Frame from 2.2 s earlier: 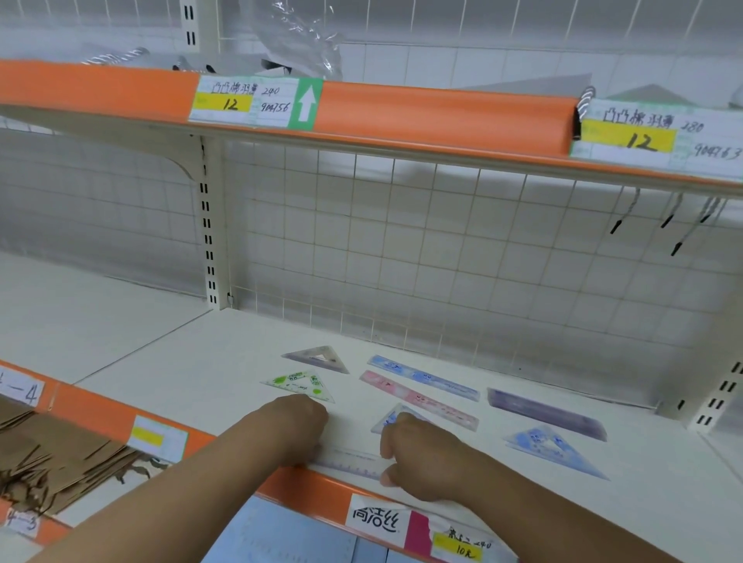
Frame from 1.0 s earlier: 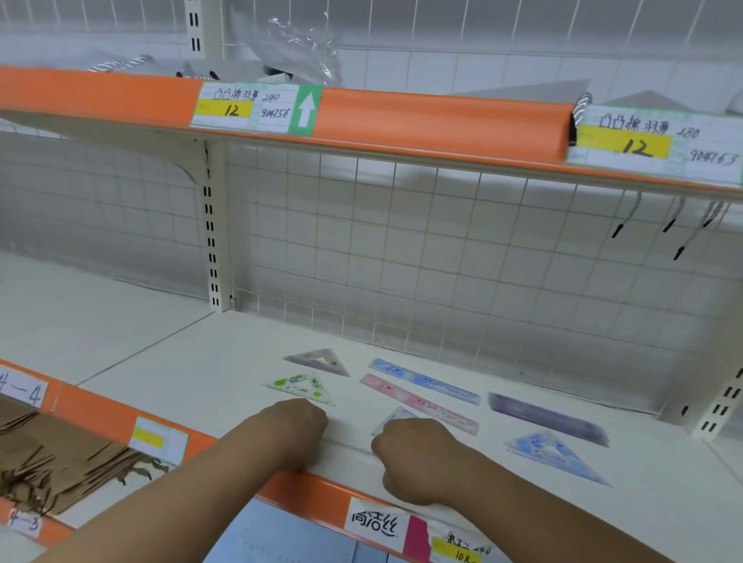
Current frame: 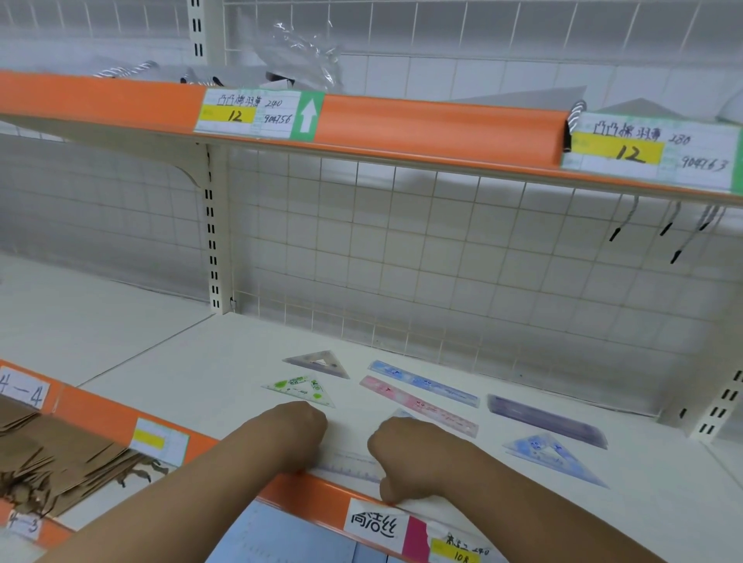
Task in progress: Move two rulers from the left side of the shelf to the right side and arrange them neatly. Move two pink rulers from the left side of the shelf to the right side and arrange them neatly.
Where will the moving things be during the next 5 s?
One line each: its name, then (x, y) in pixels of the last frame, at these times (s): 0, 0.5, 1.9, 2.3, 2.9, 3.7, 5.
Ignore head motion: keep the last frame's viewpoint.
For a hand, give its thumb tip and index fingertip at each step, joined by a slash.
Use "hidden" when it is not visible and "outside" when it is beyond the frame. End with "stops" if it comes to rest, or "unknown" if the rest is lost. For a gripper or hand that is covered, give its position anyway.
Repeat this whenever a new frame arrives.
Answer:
clear purple-tinted ruler: (349, 467) (351, 464) (546, 418) (539, 414) (535, 416) hidden hidden
left hand: (303, 436)/(309, 430) (302, 435)/(307, 430) (441, 513)/(416, 464) (441, 513)/(417, 467) (439, 511)/(415, 467) (433, 451)/(405, 440) outside
right hand: (383, 479)/(392, 464) (390, 469)/(397, 459) (583, 425)/(578, 419) (576, 421)/(569, 417) (573, 425)/(568, 421) (498, 397)/(509, 404) (37, 396)/(59, 398)

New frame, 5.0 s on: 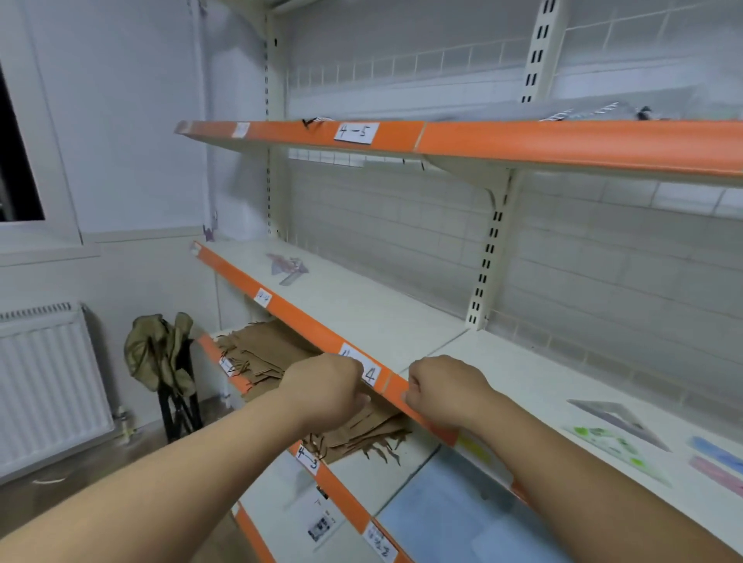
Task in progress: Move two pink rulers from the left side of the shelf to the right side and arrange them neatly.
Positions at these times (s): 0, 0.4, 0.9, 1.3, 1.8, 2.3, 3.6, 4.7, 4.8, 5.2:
pink patterned ruler: hidden hidden hidden hidden (261, 249) (267, 252) (257, 265) stops
left hand: (368, 387)/(349, 388) (324, 326)/(308, 326) (300, 292)/(288, 291) (272, 269)/(260, 267) (260, 259)/(258, 259) (261, 257)/(261, 258) (255, 268)/(266, 261) (251, 265)/(259, 260) stops
right hand: (410, 385)/(420, 390) (345, 322)/(356, 324) (311, 292)/(320, 294) (292, 272)/(301, 275) (290, 269)/(293, 273) (285, 265)/(296, 272) (310, 272)/(316, 274) (301, 275)/(312, 281) (302, 275)/(312, 279) (303, 279)/(314, 285)

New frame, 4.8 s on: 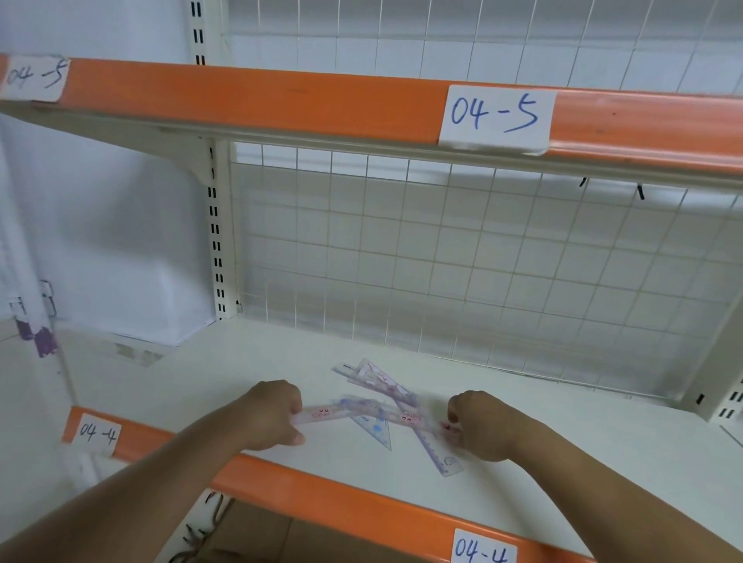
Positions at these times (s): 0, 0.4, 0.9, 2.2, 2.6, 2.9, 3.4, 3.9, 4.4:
pink patterned ruler: (310, 414) (323, 426) (322, 428) (519, 464) outside outside outside outside outside
pink patterned ruler: (406, 419) (418, 423) (422, 435) (679, 501) outside outside outside outside outside
left hand: (306, 433)/(302, 403) (307, 438)/(306, 413) (309, 440)/(312, 410) (504, 479)/(483, 475) outside outside outside outside outside
right hand: (451, 423)/(455, 418) (462, 433)/(470, 432) (471, 451)/(482, 454) (735, 540)/(712, 513) outside outside outside outside outside

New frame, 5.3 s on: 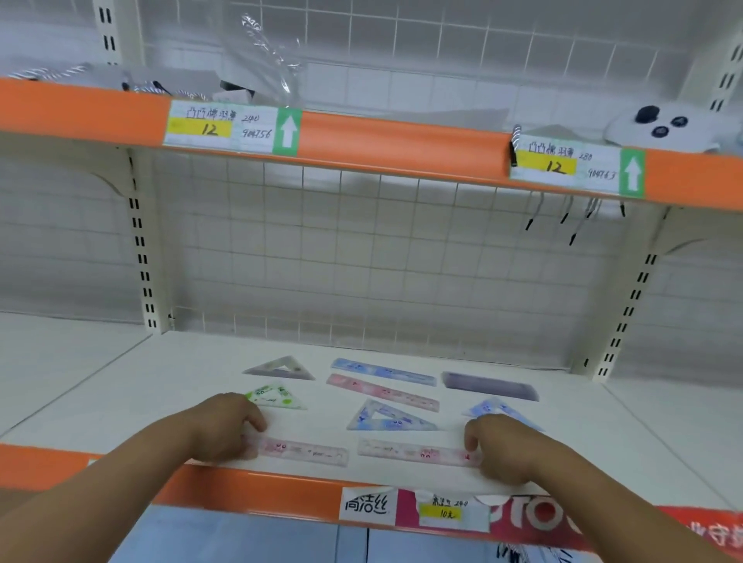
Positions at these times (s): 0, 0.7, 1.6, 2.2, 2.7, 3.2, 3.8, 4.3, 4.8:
pink patterned ruler: (290, 449) (263, 447) (203, 434) stops
pink patterned ruler: (421, 453) (421, 456) (422, 455) (423, 455) (422, 453) (420, 457) (403, 447) (372, 444) (367, 415)
left hand: (262, 441)/(274, 417) (236, 451)/(247, 412) (236, 453)/(248, 414) (234, 454)/(246, 415) (235, 454)/(247, 415) (234, 455)/(245, 417) (282, 448)/(281, 413) (331, 445)/(333, 420) (342, 437)/(324, 428)
right hand: (490, 454)/(476, 447) (460, 458)/(452, 448) (467, 449)/(454, 440) (473, 452)/(468, 447) (476, 450)/(438, 438) (478, 458)/(441, 444) (448, 458)/(425, 439) (414, 452)/(393, 426) (394, 429)/(404, 440)

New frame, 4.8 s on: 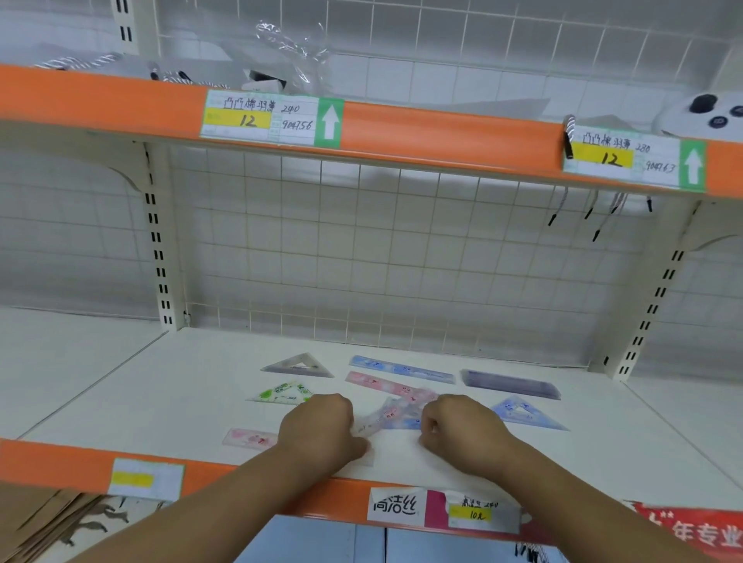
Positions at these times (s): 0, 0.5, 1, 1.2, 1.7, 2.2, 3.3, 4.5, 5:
pink patterned ruler: (255, 439) (255, 439) (255, 439) (255, 439) (255, 439) (255, 439) (255, 439) (300, 427) (278, 436)
pink patterned ruler: (391, 414) (395, 425) (396, 431) (395, 436) (398, 453) (391, 497) (394, 381) (402, 385) (402, 385)
left hand: (367, 437)/(348, 427) (387, 440)/(367, 422) (388, 441)/(370, 420) (389, 447)/(370, 423) (362, 434)/(382, 401) (349, 421)/(355, 422) (300, 448)/(286, 415) (248, 445)/(251, 419) (251, 446)/(243, 431)
right hand: (419, 429)/(430, 440) (416, 430)/(403, 395) (415, 425)/(383, 399) (415, 422)/(385, 403) (402, 434)/(369, 420) (408, 488)/(354, 474) (422, 380)/(420, 384) (341, 429)/(354, 428) (326, 450)/(330, 435)

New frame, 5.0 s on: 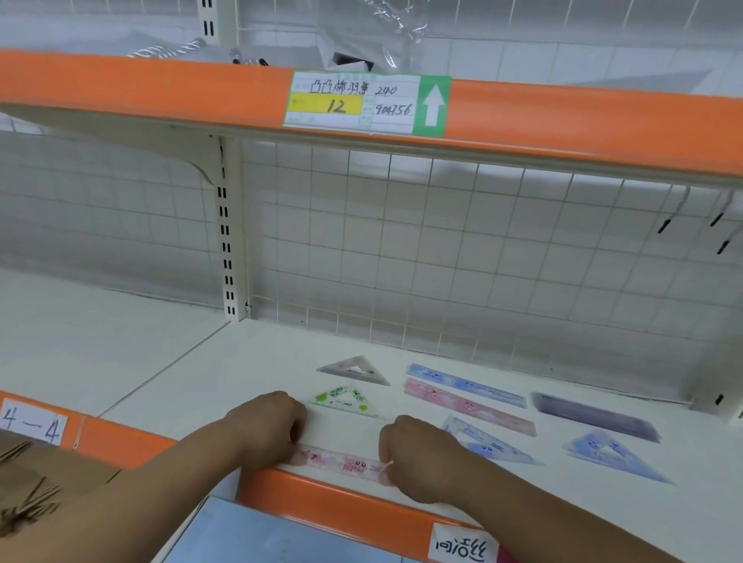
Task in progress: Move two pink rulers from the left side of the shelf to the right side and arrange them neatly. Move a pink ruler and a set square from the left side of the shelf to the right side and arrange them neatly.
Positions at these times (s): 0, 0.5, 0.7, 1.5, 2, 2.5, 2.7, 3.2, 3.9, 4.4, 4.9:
pink patterned ruler: (346, 465) (347, 465) (348, 462) (359, 461) (419, 414) (465, 401) stops
left hand: (306, 452)/(299, 435) (308, 454)/(301, 434) (307, 453)/(300, 433) (319, 452)/(314, 429) (315, 471)/(307, 434) (316, 470)/(308, 432) (316, 470)/(308, 431) (317, 470)/(309, 434) (315, 453)/(302, 432) (276, 438)/(256, 451) (79, 472)/(21, 501)
right hand: (383, 468)/(387, 450) (391, 474)/(381, 449) (394, 469)/(384, 447) (384, 469)/(393, 451) (444, 420)/(451, 412) (496, 396)/(500, 401) (485, 400)/(488, 401) (479, 405)/(477, 404) (470, 389)/(467, 393) (366, 412)/(381, 421) (169, 436)/(187, 439)

